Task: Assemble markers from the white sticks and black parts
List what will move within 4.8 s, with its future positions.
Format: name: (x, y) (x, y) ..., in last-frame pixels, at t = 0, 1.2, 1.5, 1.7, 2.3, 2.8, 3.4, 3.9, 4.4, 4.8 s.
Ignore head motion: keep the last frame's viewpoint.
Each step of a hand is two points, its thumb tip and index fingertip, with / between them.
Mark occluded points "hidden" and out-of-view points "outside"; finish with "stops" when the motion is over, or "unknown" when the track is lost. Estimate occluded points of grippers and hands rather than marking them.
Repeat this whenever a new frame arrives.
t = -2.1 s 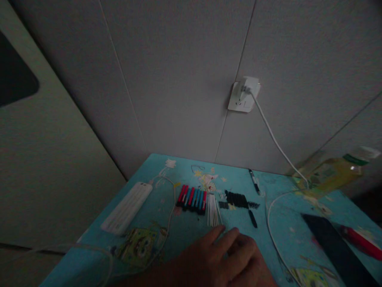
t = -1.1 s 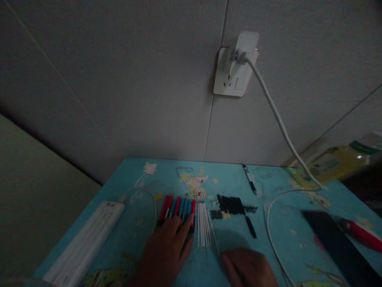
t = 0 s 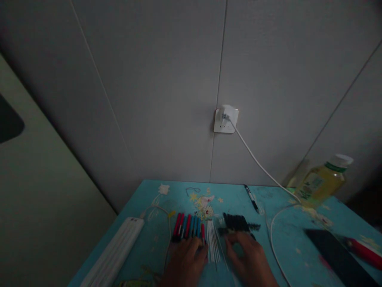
red pen barrel: (203, 233) (205, 271) (206, 273) (206, 272) (212, 258) (215, 250) (214, 255) (213, 257) stops
white power bank: (115, 251) (115, 251) (115, 251) (115, 251) (115, 251) (123, 240) (114, 256) (114, 248) (121, 246) (130, 246)
left hand: (201, 257)/(208, 248) outside/(198, 283) outside/(198, 284) outside/(198, 283) (171, 270)/(175, 246) (137, 244)/(133, 229) (126, 264)/(137, 244) (122, 268)/(117, 247) (114, 274)/(122, 244) (140, 264)/(142, 240)
right hand: (230, 241)/(228, 243) (220, 274)/(216, 268) (222, 270)/(217, 262) (221, 274)/(214, 262) (228, 270)/(220, 258) (232, 268)/(224, 255) (230, 269)/(223, 256) (229, 271)/(221, 257) stops

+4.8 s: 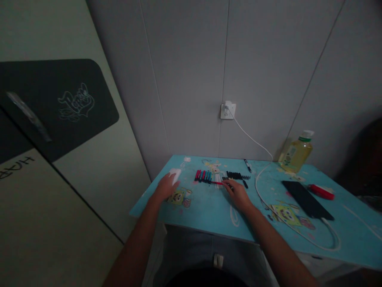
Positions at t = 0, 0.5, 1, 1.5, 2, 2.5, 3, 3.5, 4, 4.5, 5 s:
red pen barrel: (217, 183) (223, 182) (217, 187) (217, 188) (215, 188) (212, 187) stops
white refill stick: hidden hidden hidden hidden hidden hidden hidden hidden hidden (231, 183) (227, 175)
left hand: (180, 181)/(179, 174) (224, 187)/(226, 185) (217, 190)/(218, 189) (216, 189)/(218, 191) (216, 189)/(218, 190) (216, 188)/(215, 189) (215, 188)/(215, 189) (216, 188)/(217, 187) (216, 188)/(217, 189) (215, 188)/(217, 187) (215, 186)/(217, 183)
right hand: (224, 185)/(222, 183) (226, 182)/(222, 183) (220, 188)/(218, 186) (220, 191)/(219, 192) (219, 191)/(217, 188) (221, 189)/(216, 184) (226, 187)/(229, 189) (228, 187)/(229, 189) (234, 186)/(234, 188) (234, 183)/(232, 184) (231, 180)/(228, 179)

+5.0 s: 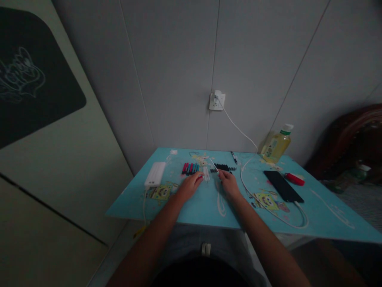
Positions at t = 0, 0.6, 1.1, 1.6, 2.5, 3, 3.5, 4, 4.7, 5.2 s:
white refill stick: (215, 167) (214, 169) (213, 170) (210, 174) (207, 182) (212, 175) (209, 176) stops
left hand: (203, 179)/(204, 175) (206, 180)/(206, 176) (206, 179)/(207, 176) (205, 179)/(206, 179) (206, 185)/(204, 184) (210, 179)/(208, 180) (203, 172)/(206, 171) (203, 177)/(205, 179) (205, 177)/(208, 177) (204, 178)/(204, 180)
right hand: (219, 171)/(216, 170) (211, 173)/(210, 173) (208, 175)/(206, 175) (208, 177)/(206, 172) (210, 182)/(211, 185) (213, 175)/(212, 182) (231, 161)/(229, 162) (232, 168)/(230, 167) (218, 173)/(215, 169) (219, 174)/(219, 174)

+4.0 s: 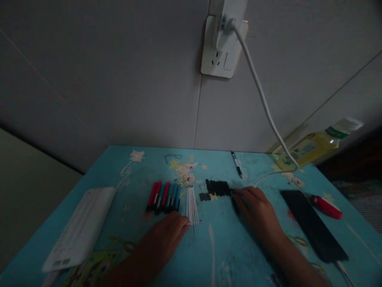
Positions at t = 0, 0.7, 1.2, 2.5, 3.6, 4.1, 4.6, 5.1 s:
white refill stick: (192, 223) (198, 224) (196, 224) (198, 224) (198, 234) (198, 231) stops
small dark spring: hidden hidden hidden (209, 220) (203, 235) (204, 230) stops
black pen grip section: (235, 206) (235, 206) (235, 206) (235, 206) (235, 206) (236, 206) (225, 206) (220, 214)
left hand: (186, 227)/(190, 228) (190, 233)/(195, 225) (187, 230)/(188, 230) (187, 231)/(189, 231) (192, 239)/(191, 239) (190, 235)/(188, 237) stops
right hand: (237, 197)/(233, 191) (214, 205)/(207, 197) (215, 207)/(215, 206) (218, 225)/(214, 222) (209, 238)/(206, 239) (232, 208)/(230, 204) (228, 212)/(221, 204) (221, 216)/(220, 215)

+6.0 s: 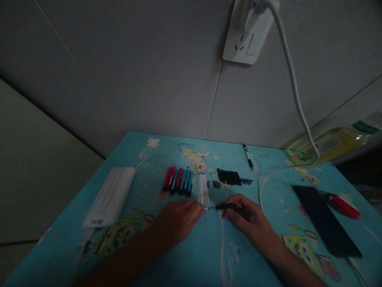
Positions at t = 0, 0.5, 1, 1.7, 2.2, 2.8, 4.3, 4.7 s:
red pen barrel: hidden (202, 214) (205, 215) (204, 216) (205, 220) (207, 219) (203, 214) (205, 214)
black pen grip section: (226, 206) (217, 214) (218, 216) (216, 216) (214, 219) (215, 220) (218, 209) (217, 212)
left hand: (202, 213)/(199, 215) (204, 221)/(208, 210) (204, 218)/(208, 214) (206, 221)/(206, 218) (206, 225)/(203, 222) (207, 222)/(211, 217) (203, 216)/(212, 209) (205, 218)/(212, 210)
right hand: (227, 211)/(226, 208) (220, 219)/(217, 213) (219, 222)/(217, 218) (221, 226)/(216, 211) (220, 226)/(224, 234) (221, 226)/(224, 232) (231, 205)/(230, 207) (230, 212)/(228, 215)

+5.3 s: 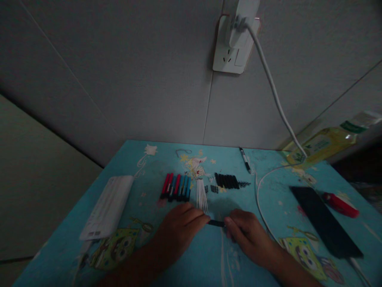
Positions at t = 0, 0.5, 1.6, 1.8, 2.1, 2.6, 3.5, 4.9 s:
left hand: (204, 224)/(210, 219) (200, 219)/(207, 218) (204, 228)/(207, 222) (204, 229)/(202, 229) (205, 228)/(202, 229) (204, 228)/(204, 226) (205, 228)/(205, 226) (207, 232)/(208, 222)
right hand: (226, 221)/(230, 239) (222, 229)/(223, 232) (225, 230)/(215, 223) (222, 233)/(213, 226) (223, 232)/(215, 223) (222, 228)/(218, 229) (223, 232)/(216, 227) (220, 234)/(220, 235)

